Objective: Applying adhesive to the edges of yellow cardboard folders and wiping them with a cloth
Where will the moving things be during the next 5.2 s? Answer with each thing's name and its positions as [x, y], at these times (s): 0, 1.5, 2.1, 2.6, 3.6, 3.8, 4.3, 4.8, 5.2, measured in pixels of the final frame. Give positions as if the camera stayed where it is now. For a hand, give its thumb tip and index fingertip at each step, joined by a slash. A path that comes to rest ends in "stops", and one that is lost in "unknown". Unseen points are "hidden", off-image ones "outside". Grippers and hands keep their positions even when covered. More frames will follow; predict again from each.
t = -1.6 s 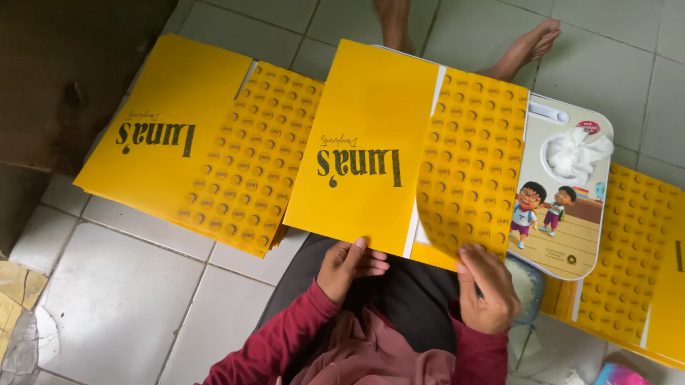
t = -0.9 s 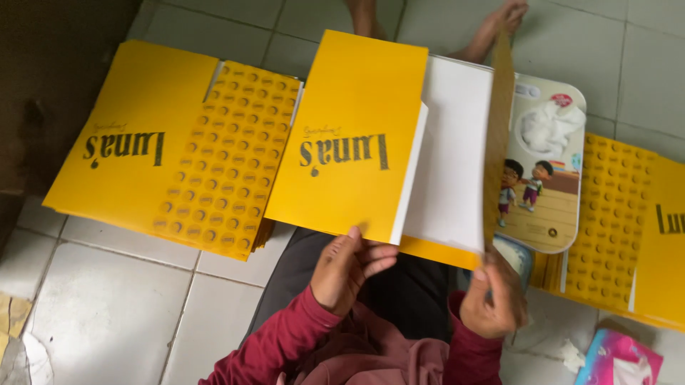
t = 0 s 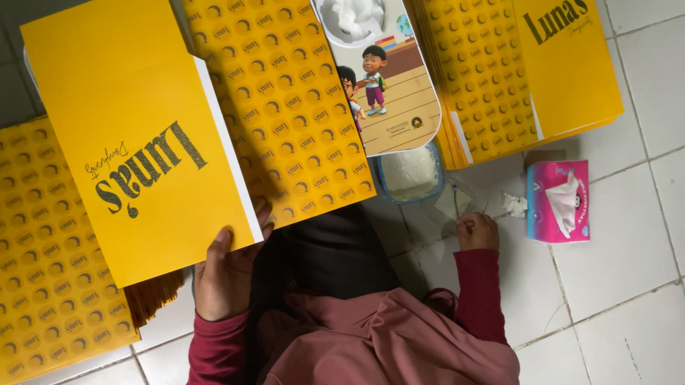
yellow Luna's cardboard folder: [198, 123] [206, 126] [208, 131] [207, 132] [195, 132] [185, 140] stops
glue applicator stick: [456, 205] [506, 192] [422, 168] [428, 167] [442, 178] [371, 196] [264, 232] [256, 242] [263, 232]
left hand: [228, 232]/[241, 202] [231, 231]/[226, 203] [231, 230]/[228, 206] [231, 229]/[226, 207] [241, 233]/[236, 215] [237, 239]/[239, 214] [245, 241]/[246, 220] stops
right hand: [462, 224]/[460, 224] [531, 193]/[521, 198] [424, 169]/[422, 164] [439, 165]/[439, 163] [466, 173]/[456, 161] [391, 200]/[399, 192] [266, 231]/[263, 233] [259, 245]/[253, 246] [267, 232]/[259, 234]

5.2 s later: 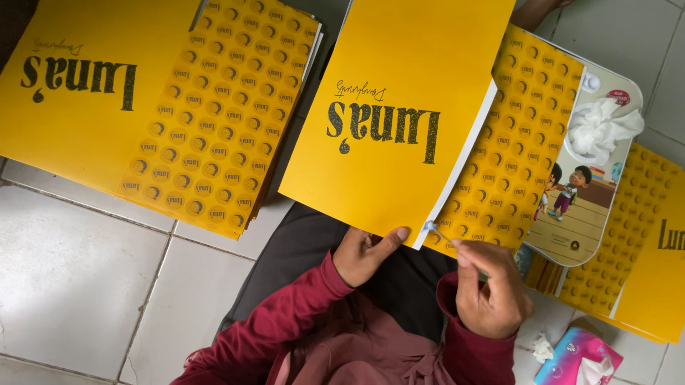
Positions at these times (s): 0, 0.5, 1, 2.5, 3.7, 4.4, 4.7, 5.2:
yellow Luna's cardboard folder: [432, 128] [432, 129] [430, 128] [444, 141] [446, 136] [440, 131] stops
glue applicator stick: [452, 245] [437, 258] [472, 201] [552, 300] [556, 308] [508, 177] [502, 151] [485, 195]
left hand: [405, 233]/[410, 220] [404, 233]/[410, 218] [400, 237]/[404, 222] [405, 230]/[410, 206] [408, 230]/[410, 202] [407, 231]/[411, 213] [405, 233]/[413, 221] [405, 234]/[413, 219]
right hand: [460, 249]/[464, 248] [448, 269]/[449, 269] [491, 209]/[480, 205] [563, 309]/[565, 309] [572, 317]/[573, 312] [528, 184]/[530, 181] [518, 153]/[519, 151] [499, 199]/[500, 197]

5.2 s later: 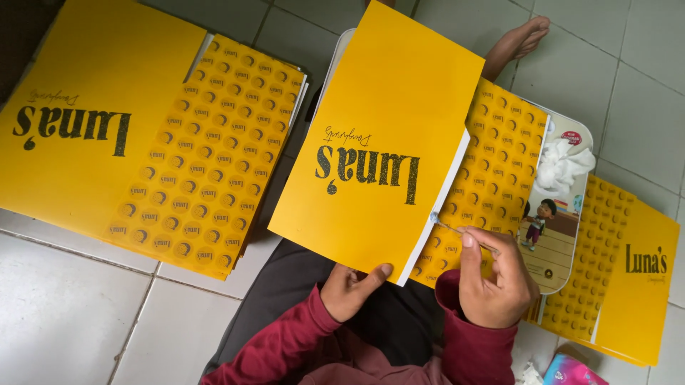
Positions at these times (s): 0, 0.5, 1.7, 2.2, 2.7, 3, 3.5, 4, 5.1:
yellow Luna's cardboard folder: [411, 169] [413, 169] [413, 170] [415, 171] [419, 168] [422, 175] [423, 177] [429, 175] [423, 178]
glue applicator stick: [458, 230] [480, 165] [466, 228] [487, 162] [539, 207] [577, 329] [491, 294] [487, 313] [556, 255]
left hand: [388, 267]/[395, 252] [389, 269]/[393, 273] [388, 269]/[359, 286] [390, 269]/[381, 275] [392, 270]/[353, 290] [390, 270]/[394, 253] [360, 247]/[367, 224] [394, 246]/[386, 220] [398, 261]/[395, 232]
right hand: [471, 233]/[472, 231] [489, 166]/[490, 165] [480, 230]/[480, 231] [494, 161]/[495, 160] [564, 213]/[572, 212] [593, 329]/[597, 331] [494, 300]/[493, 294] [493, 313]/[493, 310] [594, 264]/[599, 267]

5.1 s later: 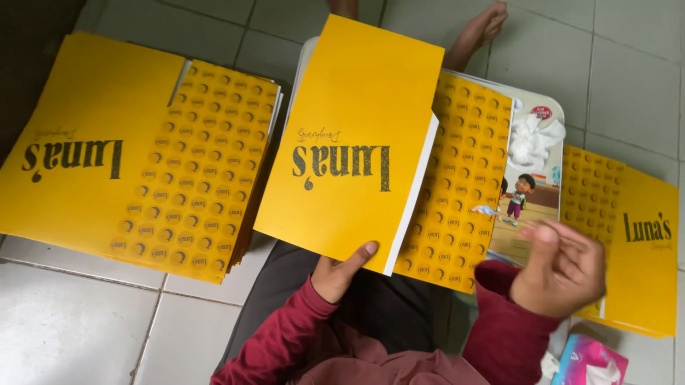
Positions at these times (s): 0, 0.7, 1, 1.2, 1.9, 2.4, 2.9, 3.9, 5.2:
yellow Luna's cardboard folder: [387, 166] [378, 166] [377, 165] [375, 165] [376, 166] [377, 164] [385, 166] [398, 153] [418, 170]
glue applicator stick: [514, 220] [458, 119] [449, 149] [448, 149] [446, 147] [445, 169] [435, 209] [421, 248] [494, 288]
left hand: [372, 246]/[369, 221] [370, 249]/[374, 224] [369, 249]/[375, 226] [370, 249]/[374, 225] [370, 249]/[377, 227] [370, 246]/[374, 222] [374, 240]/[376, 226] [382, 226]/[383, 204] [368, 248]/[358, 212]
right hand: [546, 223]/[554, 227] [471, 110]/[471, 112] [460, 141]/[462, 142] [458, 141]/[459, 142] [454, 138]/[454, 140] [451, 162]/[455, 164] [447, 208]/[444, 206] [421, 253]/[428, 256] [504, 292]/[505, 290]

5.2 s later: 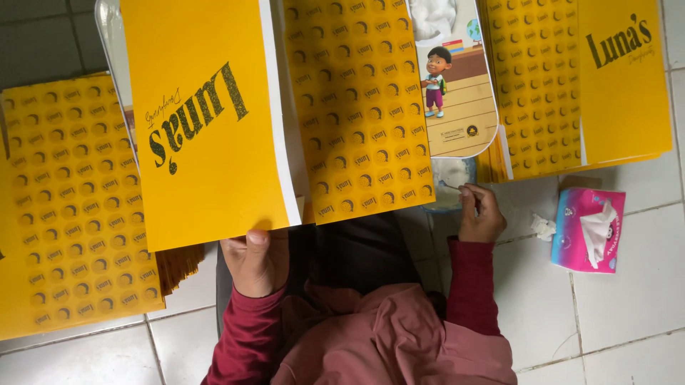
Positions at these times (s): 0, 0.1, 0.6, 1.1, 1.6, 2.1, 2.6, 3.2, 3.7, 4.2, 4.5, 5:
yellow Luna's cardboard folder: [278, 112] [280, 113] [281, 111] [280, 112] [279, 115] [256, 125] [245, 131] [250, 128] [248, 127] [246, 128] [239, 132] [253, 115]
glue applicator stick: [456, 188] [459, 189] [455, 190] [453, 188] [481, 195] [396, 246] [332, 249] [322, 250] [323, 247] [330, 255] [338, 250] [339, 241]
left hand: [257, 226]/[233, 191] [260, 222]/[237, 188] [267, 217]/[244, 185] [268, 219]/[245, 185] [270, 217]/[249, 186] [284, 206]/[297, 208] [286, 203]/[298, 212] [292, 201]/[284, 213] [289, 201]/[286, 212] [288, 201]/[285, 213] [283, 207]/[300, 214] [300, 216]/[295, 194]
right hand: [467, 189]/[468, 186] [477, 189]/[475, 188] [466, 188]/[466, 187] [464, 187]/[465, 186] [497, 194]/[496, 196] [430, 272]/[431, 277] [354, 273]/[354, 279] [345, 265]/[339, 285] [346, 269]/[345, 283] [354, 273]/[353, 292] [360, 266]/[357, 277] [360, 245]/[363, 244]

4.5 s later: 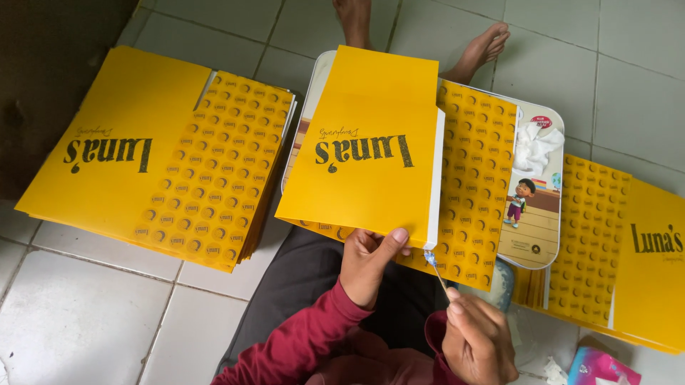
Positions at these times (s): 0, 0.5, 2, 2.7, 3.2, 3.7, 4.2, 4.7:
glue applicator stick: [441, 280] [444, 274] [465, 215] [492, 151] [485, 190] [492, 168] [507, 124] [483, 191]
left hand: [406, 231]/[410, 244] [397, 247]/[397, 230] [394, 250]/[397, 239] [393, 251]/[398, 241] [395, 252]/[401, 248] stops
right hand: [452, 301]/[455, 306] [461, 284]/[465, 284] [482, 215]/[484, 218] [511, 147]/[511, 146] [502, 192]/[502, 191] [508, 166]/[509, 165] [523, 118]/[520, 118] [492, 192]/[494, 191]

